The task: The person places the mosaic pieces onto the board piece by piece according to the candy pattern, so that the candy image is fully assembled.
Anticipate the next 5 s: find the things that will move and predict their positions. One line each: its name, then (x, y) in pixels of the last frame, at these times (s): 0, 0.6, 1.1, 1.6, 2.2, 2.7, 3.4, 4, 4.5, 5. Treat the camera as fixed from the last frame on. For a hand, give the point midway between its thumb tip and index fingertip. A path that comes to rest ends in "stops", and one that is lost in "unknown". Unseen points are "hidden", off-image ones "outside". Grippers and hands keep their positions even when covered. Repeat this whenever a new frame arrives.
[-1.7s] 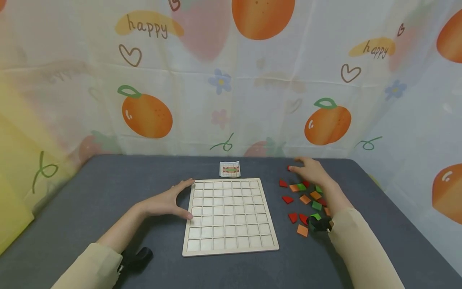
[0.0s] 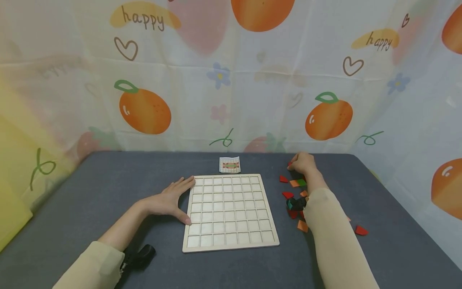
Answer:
red quarter-circle mosaic piece: (290, 168) (284, 155) (274, 154) (262, 163) (257, 183) (259, 195) stops
right hand: (285, 167) (279, 152) (268, 151) (257, 161) (252, 179) (252, 189) (253, 192) (253, 191) (253, 185) (263, 173)

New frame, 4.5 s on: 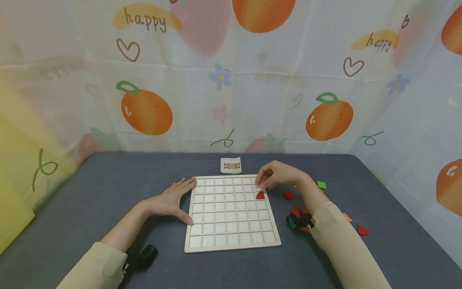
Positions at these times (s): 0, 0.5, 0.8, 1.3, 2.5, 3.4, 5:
orange square mosaic piece: (296, 184) (296, 184) (296, 184) (296, 184) (296, 184) (286, 181) (262, 204)
right hand: (254, 185) (264, 173) (274, 171) (289, 175) (290, 184) (280, 179) (256, 200)

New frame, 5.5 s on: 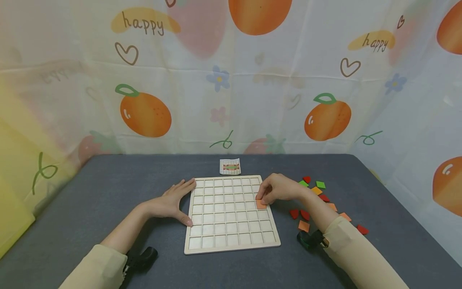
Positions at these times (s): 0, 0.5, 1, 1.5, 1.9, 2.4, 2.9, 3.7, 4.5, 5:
red quarter-circle mosaic piece: (288, 196) (288, 196) (288, 196) (288, 196) (288, 196) (287, 195) (287, 195) (284, 193) (265, 199) (263, 212)
right hand: (256, 200) (256, 202) (259, 195) (270, 192) (278, 191) (281, 194) (282, 195) (278, 194) (258, 201) (256, 210)

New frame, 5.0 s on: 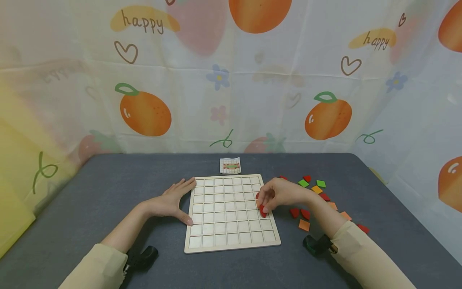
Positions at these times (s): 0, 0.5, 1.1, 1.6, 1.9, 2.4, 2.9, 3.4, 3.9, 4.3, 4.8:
right hand: (256, 209) (256, 208) (255, 208) (256, 210) (257, 206) (266, 187) (284, 177) (287, 194) (288, 208) (289, 211) (289, 207)

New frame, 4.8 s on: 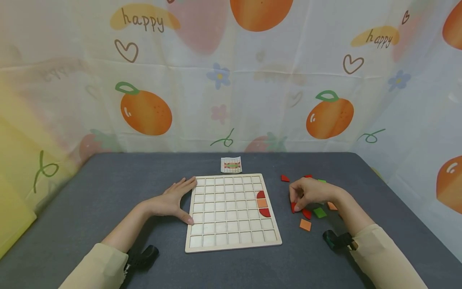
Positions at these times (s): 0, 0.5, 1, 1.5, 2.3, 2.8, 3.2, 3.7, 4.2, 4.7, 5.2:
red quarter-circle mosaic piece: (294, 207) (287, 201) (275, 196) (259, 202) (253, 211) stops
right hand: (290, 207) (281, 200) (268, 197) (252, 202) (248, 208) (247, 210) (248, 210) (249, 202) (262, 188) (282, 176) (298, 168)

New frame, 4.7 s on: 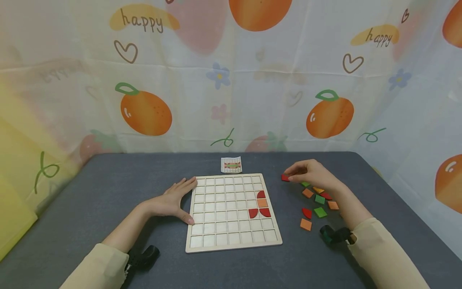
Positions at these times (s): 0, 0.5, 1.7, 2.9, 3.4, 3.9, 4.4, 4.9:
red quarter-circle mosaic piece: (309, 177) (309, 177) (308, 177) (305, 173) (291, 169) (268, 175) (254, 188) (251, 194)
right hand: (282, 176) (299, 167) (302, 176) (298, 171) (284, 168) (262, 174) (247, 185) (244, 191)

